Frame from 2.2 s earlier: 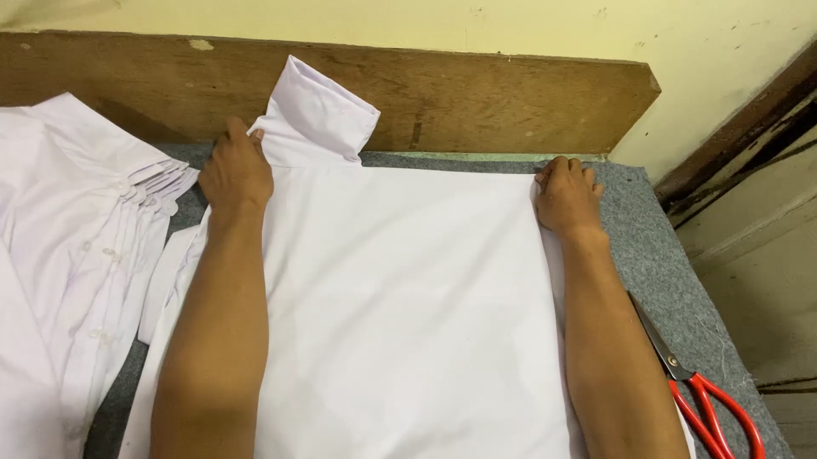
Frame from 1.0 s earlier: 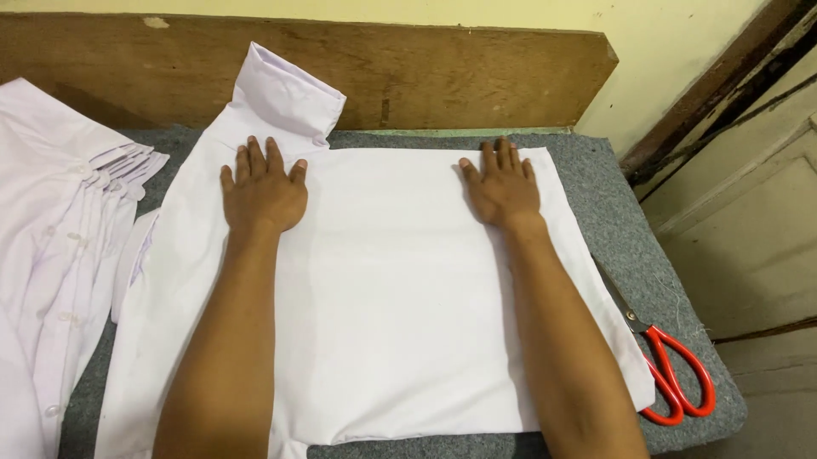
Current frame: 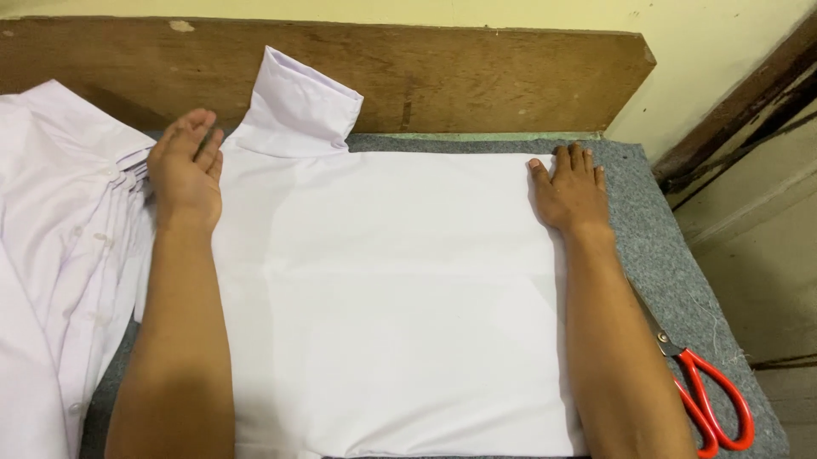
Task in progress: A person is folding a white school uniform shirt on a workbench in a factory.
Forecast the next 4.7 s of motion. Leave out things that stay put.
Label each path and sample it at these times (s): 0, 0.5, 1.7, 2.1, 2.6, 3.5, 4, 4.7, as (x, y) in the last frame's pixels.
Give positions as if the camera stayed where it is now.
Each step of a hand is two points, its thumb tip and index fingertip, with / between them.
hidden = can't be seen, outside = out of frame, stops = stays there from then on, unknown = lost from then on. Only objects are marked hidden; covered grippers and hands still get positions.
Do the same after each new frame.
white short-sleeved shirt: (389, 291) (389, 291) (389, 291) (389, 291) (367, 326) (381, 316) (388, 305) (395, 289)
left hand: (189, 128)/(201, 109) (135, 142)/(167, 138) (272, 444)/(289, 372) outside/(226, 424) outside/(581, 331) outside/(620, 422) (494, 281)/(496, 238) (227, 149)/(221, 151)
right hand: (533, 156)/(557, 155) (538, 159)/(562, 145) (519, 409)/(516, 338) outside/(602, 393) (673, 339)/(658, 330) (698, 248)/(643, 258) (612, 234)/(630, 227) (574, 159)/(568, 162)

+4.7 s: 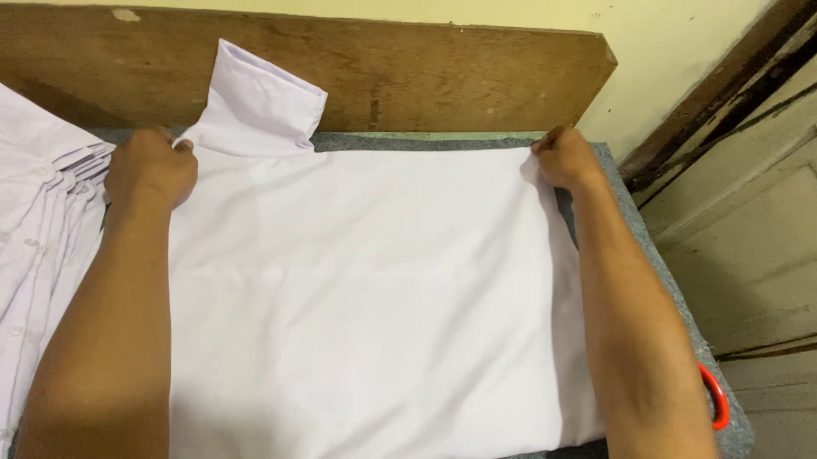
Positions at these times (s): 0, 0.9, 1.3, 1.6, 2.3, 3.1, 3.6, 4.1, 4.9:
white short-sleeved shirt: (364, 291) (351, 271) (359, 284) stops
left hand: (182, 145)/(176, 148) (300, 159)/(291, 155) (262, 160)/(248, 149) (256, 158)/(237, 143) (253, 156)/(208, 140) (306, 443)/(297, 362) outside/(274, 364) outside/(168, 418) (173, 424)/(120, 357)
right hand: (543, 158)/(538, 161) (407, 149)/(425, 139) (470, 148)/(483, 144) (495, 151)/(506, 143) (494, 158)/(510, 143) (311, 421)/(299, 333) (514, 392)/(526, 318) (531, 401)/(539, 327) (539, 388)/(538, 329)

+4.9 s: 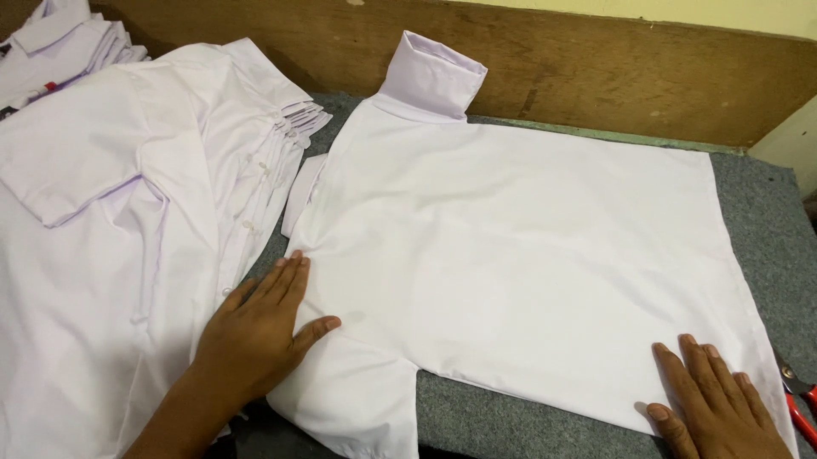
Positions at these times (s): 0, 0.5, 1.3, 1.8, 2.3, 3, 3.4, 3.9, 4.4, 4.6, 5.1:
white short-sleeved shirt: (511, 261) (511, 261) (492, 235) (497, 224) (499, 221) (493, 222) (499, 224) (510, 224) (506, 227) (491, 233) (483, 242)
left hand: (327, 318)/(301, 258) (275, 379)/(248, 369) (280, 203)/(312, 219) (326, 178)/(326, 156) (298, 243)/(285, 238) (289, 246)/(284, 234) (301, 239)/(292, 251) (294, 242)/(285, 255) (456, 317)/(439, 253) (438, 325)/(409, 255) (394, 308)/(360, 256)
right hand: (647, 403)/(659, 344) (715, 447)/(694, 406) (792, 344)/(767, 321) (736, 297)/(723, 286) (576, 307)/(577, 269) (446, 289)/(455, 260) (443, 216)/(470, 183) (444, 214)/(458, 193) (471, 259)/(510, 274) (553, 294)/(587, 303) (672, 309)/(708, 319)

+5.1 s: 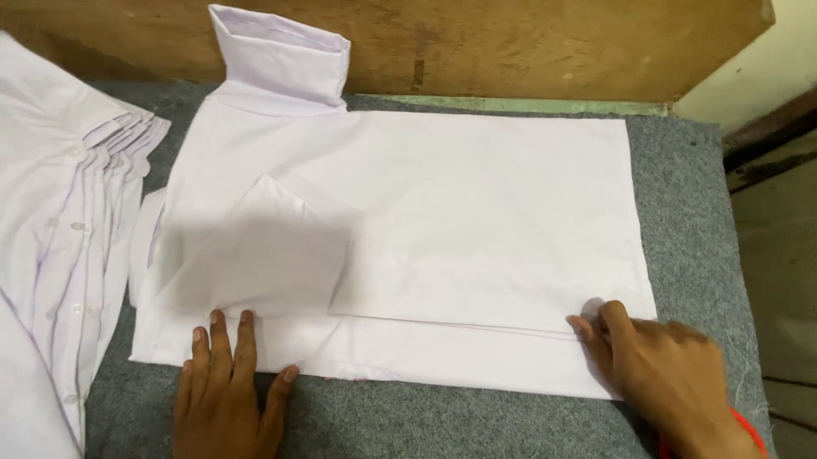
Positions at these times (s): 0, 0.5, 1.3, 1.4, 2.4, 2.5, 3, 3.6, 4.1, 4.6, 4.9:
white short-sleeved shirt: (402, 240) (412, 241) (412, 241) (412, 241) (409, 244) (411, 244) (398, 241) (405, 239) (399, 241) (394, 248) (365, 255)
left hand: (292, 369)/(244, 314) (239, 332)/(222, 279) (208, 294)/(203, 241) (208, 298)/(204, 246) (130, 338)/(122, 339) (132, 337)/(118, 338) (149, 330)/(131, 316) (174, 305)/(154, 308) (178, 307)/(157, 326) (144, 309)/(136, 324) (190, 330)/(179, 293)
right hand: (580, 322)/(615, 329) (483, 355)/(491, 302) (473, 364)/(490, 295) (501, 362)/(514, 296) (679, 347)/(674, 357) (679, 343)/(678, 349) (625, 330)/(654, 314) (330, 250)/(361, 232) (341, 229)/(358, 230) (337, 227)/(349, 215) (249, 375)/(252, 318)

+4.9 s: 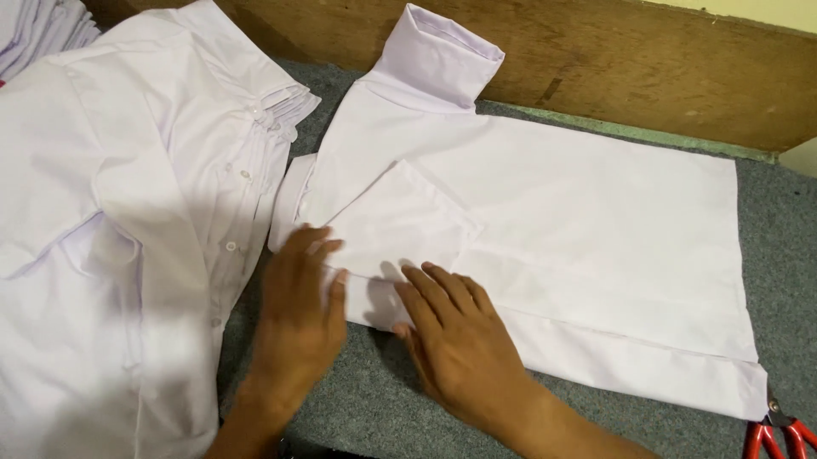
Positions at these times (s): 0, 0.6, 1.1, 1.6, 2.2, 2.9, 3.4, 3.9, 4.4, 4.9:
red-handled scissors: (777, 425) (777, 425) (777, 425) outside (797, 385) stops
left hand: (348, 279)/(341, 246) (386, 304)/(370, 246) (462, 316)/(478, 273) (564, 343)/(544, 317) (655, 333)/(651, 325) (441, 391)/(444, 319) (291, 304)/(267, 276) (274, 291)/(271, 300) (280, 285)/(273, 295) (296, 283)/(277, 279)
right hand: (400, 327)/(402, 279) (580, 364)/(596, 303) (720, 366)/(712, 357) (748, 442)/(776, 404) (757, 373)/(764, 344) (496, 399)/(508, 337) (488, 333)/(490, 310) (432, 292)/(455, 289) (433, 288)/(455, 285) (430, 299)/(464, 293)

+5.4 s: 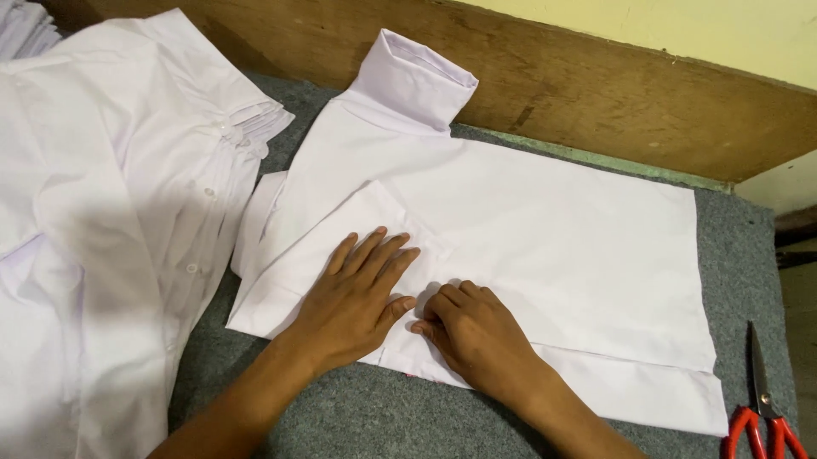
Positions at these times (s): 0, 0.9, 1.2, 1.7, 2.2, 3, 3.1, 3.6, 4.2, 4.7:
white short-sleeved shirt: (479, 265) (469, 260) (462, 257) (458, 259) (478, 264) (478, 264) (478, 264) (474, 261) (477, 256) (481, 260)
left hand: (412, 300)/(415, 252) (418, 309)/(412, 248) (419, 313)/(412, 248) (414, 304)/(407, 243) (400, 286)/(385, 228) (355, 157)/(332, 122) (346, 104)/(326, 83) (336, 100)/(323, 78) (342, 83)/(343, 86) (334, 88)/(338, 85)
right hand: (410, 325)/(434, 324) (520, 339)/(540, 354) (623, 341)/(622, 341) (669, 339)/(705, 354) (605, 362)/(632, 313) (669, 319)/(662, 295) (682, 244)/(682, 231) (645, 183)/(634, 171) (648, 190)/(641, 181) (655, 198)/(653, 193)

